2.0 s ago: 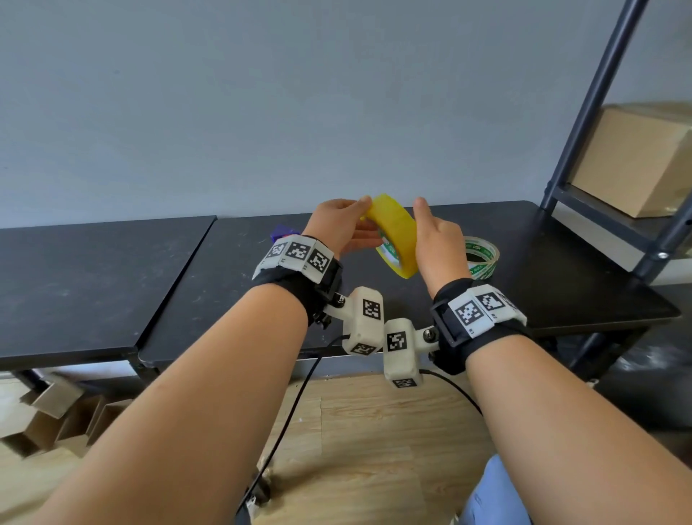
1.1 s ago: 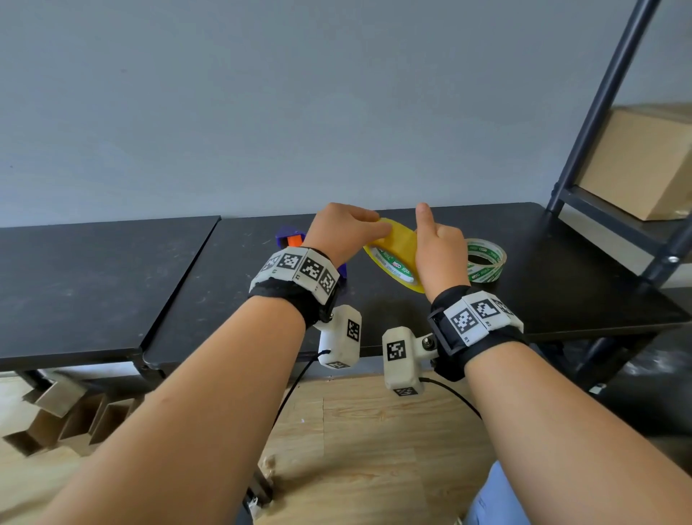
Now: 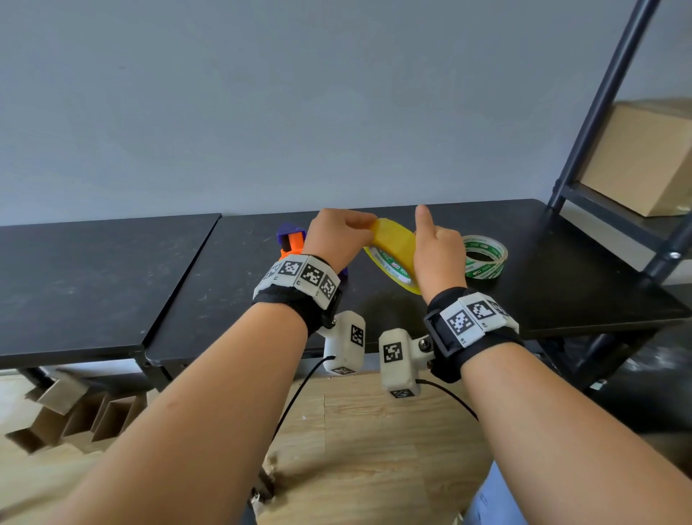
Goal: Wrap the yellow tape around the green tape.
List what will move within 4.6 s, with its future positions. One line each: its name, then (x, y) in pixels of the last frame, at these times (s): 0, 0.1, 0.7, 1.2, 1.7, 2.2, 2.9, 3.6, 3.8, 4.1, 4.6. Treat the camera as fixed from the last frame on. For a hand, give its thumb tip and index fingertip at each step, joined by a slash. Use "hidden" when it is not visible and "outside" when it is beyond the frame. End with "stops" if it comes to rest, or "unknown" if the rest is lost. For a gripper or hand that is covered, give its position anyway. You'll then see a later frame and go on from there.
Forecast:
yellow tape roll: (396, 253) (395, 252) (394, 252) (394, 257) (395, 262) (388, 262) (394, 233) (391, 230) (391, 226) (390, 225) (385, 231)
left hand: (367, 233)/(379, 216) (375, 227)/(385, 219) (367, 235)/(379, 220) (377, 230)/(383, 221) (381, 232)/(385, 219) (361, 235)/(372, 220) (385, 238)/(387, 221) (389, 208)/(385, 225) (391, 206)/(385, 222) (388, 201)/(383, 220) (370, 200)/(367, 218)
right hand: (424, 204)/(423, 250) (421, 202)/(422, 249) (419, 201)/(421, 249) (420, 208)/(419, 254) (422, 215)/(419, 258) (415, 217)/(417, 246) (438, 201)/(432, 230) (401, 219)/(397, 231) (407, 223)/(408, 230) (407, 241)/(388, 224) (390, 248)/(378, 229)

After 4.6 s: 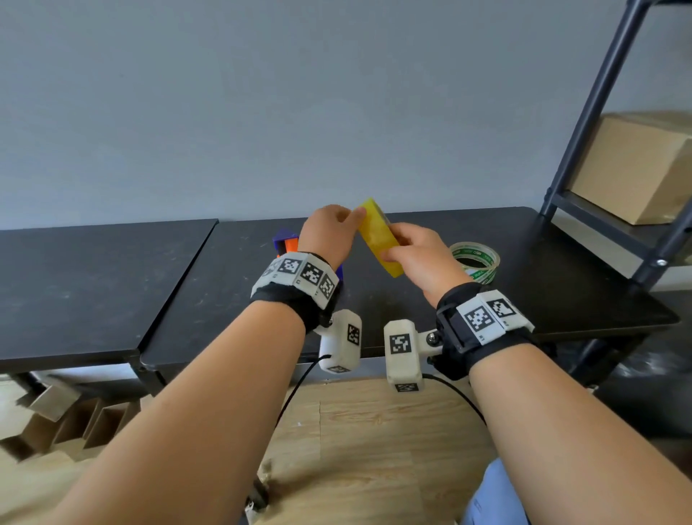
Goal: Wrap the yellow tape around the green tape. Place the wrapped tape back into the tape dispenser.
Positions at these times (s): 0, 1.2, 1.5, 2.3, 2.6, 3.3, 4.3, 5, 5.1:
yellow tape roll: (379, 237) (384, 251) (387, 265) (380, 269) (385, 270) (371, 275) (313, 285) (292, 263) (292, 265)
left hand: (364, 207)/(362, 224) (368, 216)/(365, 218) (365, 227)/(364, 229) (356, 220)/(361, 224) (356, 215)/(360, 224) (339, 232)/(337, 228) (241, 244)/(253, 238) (237, 235)/(241, 241) (239, 237)/(244, 244)
right hand: (384, 254)/(372, 236) (376, 261)/(370, 249) (377, 260)/(366, 246) (373, 243)/(370, 244) (373, 234)/(381, 228) (366, 268)/(377, 247) (325, 266)/(326, 249) (306, 242)/(313, 258) (305, 242)/(313, 259)

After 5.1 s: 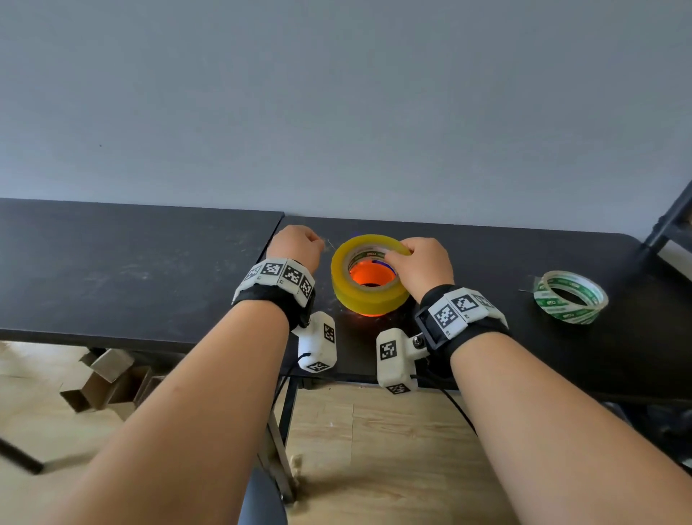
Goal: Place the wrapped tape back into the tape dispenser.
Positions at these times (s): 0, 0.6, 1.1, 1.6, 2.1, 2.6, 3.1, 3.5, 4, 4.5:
yellow tape roll: (370, 275) (370, 279) (369, 288) (372, 286) (390, 277) (390, 273) (394, 275) (392, 280) (398, 275) (407, 258)
orange and blue tape dispenser: (370, 274) (370, 274) (369, 265) (379, 264) (397, 258) (393, 271) (397, 276) (402, 278) (408, 277) (404, 241)
left hand: (317, 238)/(320, 245) (320, 247)/(321, 254) (333, 254)/(328, 266) (337, 238)/(345, 249) (382, 207)/(366, 234) (406, 212)/(373, 215) (413, 224)/(386, 227) (424, 242)/(395, 229) (444, 250)/(411, 238) (428, 257)/(411, 228)
right hand: (388, 253)/(395, 272) (394, 250)/(391, 242) (382, 267)/(396, 241) (394, 269)/(403, 261) (402, 284)/(407, 278) (428, 232)/(422, 235) (417, 238)/(411, 244) (427, 247)/(424, 249) (457, 206)/(442, 244) (429, 227)/(445, 234)

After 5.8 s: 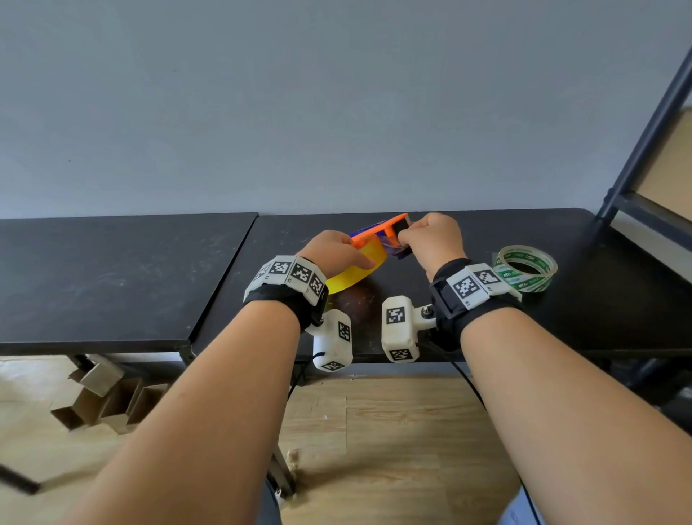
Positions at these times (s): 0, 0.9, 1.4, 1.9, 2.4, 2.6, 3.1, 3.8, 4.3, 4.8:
orange and blue tape dispenser: (378, 237) (376, 239) (377, 237) (379, 239) (380, 241) (384, 240) (388, 239) (388, 241) (391, 245) (393, 246)
left hand: (371, 260)/(360, 257) (374, 242)/(353, 257) (377, 227)/(347, 251) (370, 271)/(365, 263) (386, 231)/(356, 258) (385, 237)/(365, 261) (396, 247)/(368, 254) (377, 246)/(366, 240) (377, 238)/(361, 236) (384, 236)/(363, 239)
right hand: (405, 235)/(407, 232) (405, 219)/(403, 223) (407, 214)/(409, 226) (413, 215)/(411, 223) (408, 218)/(409, 229) (420, 213)/(418, 226) (428, 209)/(429, 214) (441, 207)/(438, 211) (422, 220)/(417, 219) (434, 253)/(418, 228)

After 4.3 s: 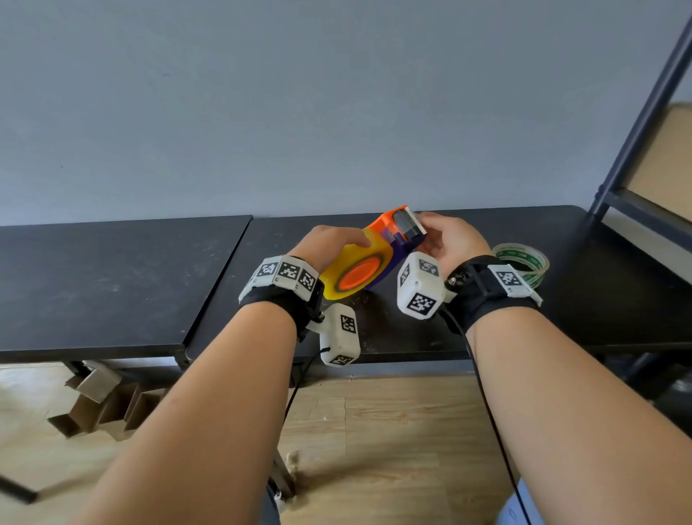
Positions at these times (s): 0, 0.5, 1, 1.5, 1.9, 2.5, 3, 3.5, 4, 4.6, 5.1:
yellow tape roll: (356, 265) (356, 266) (363, 274) (367, 267) (371, 264) (379, 257) (371, 267) (363, 269) (362, 273) (383, 265) (386, 265)
orange and blue tape dispenser: (384, 246) (386, 247) (393, 257) (396, 255) (396, 254) (393, 243) (376, 232) (364, 238) (357, 243) (371, 232) (373, 232)
left hand: (369, 239)/(354, 237) (375, 237)/(355, 240) (377, 242)/(362, 251) (377, 232)/(363, 231) (393, 211)/(390, 209) (391, 189)/(385, 209) (344, 177)/(349, 193) (321, 181)/(327, 199) (321, 184)/(322, 198) (320, 171)/(323, 185) (316, 175)/(322, 190)
right hand: (414, 220)/(409, 219) (427, 253)/(411, 228) (386, 286)/(379, 263) (386, 283)/(382, 257) (383, 279)/(381, 251) (374, 276)/(378, 246) (368, 256)/(386, 236) (350, 242)/(360, 245) (352, 234)/(359, 255) (368, 222)/(378, 242) (371, 219)/(381, 241)

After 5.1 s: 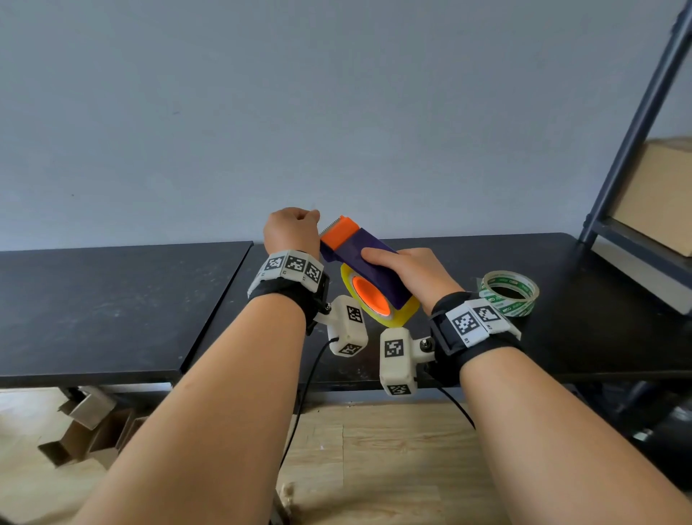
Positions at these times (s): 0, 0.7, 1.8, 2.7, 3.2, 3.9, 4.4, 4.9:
yellow tape roll: (377, 294) (382, 298) (404, 308) (419, 284) (404, 299) stops
orange and blue tape dispenser: (365, 262) (366, 267) (377, 262) (362, 286) (375, 285) stops
small piece of clear tape: hidden hidden (321, 218) (321, 239) (366, 238) (492, 279) (501, 290) (500, 292)
left hand: (313, 208)/(318, 221) (317, 208)/(320, 219) (321, 217)/(328, 231) (321, 238)/(325, 244) (360, 236)/(371, 239) (473, 274)/(474, 278) (489, 285)/(502, 285) (482, 290)/(498, 286)
right hand: (363, 250)/(373, 271) (363, 251)/(374, 273) (382, 256)/(401, 275) (349, 289)/(382, 290) (380, 245)/(377, 246) (504, 268)/(509, 288) (498, 284)/(512, 299) (506, 295)/(499, 296)

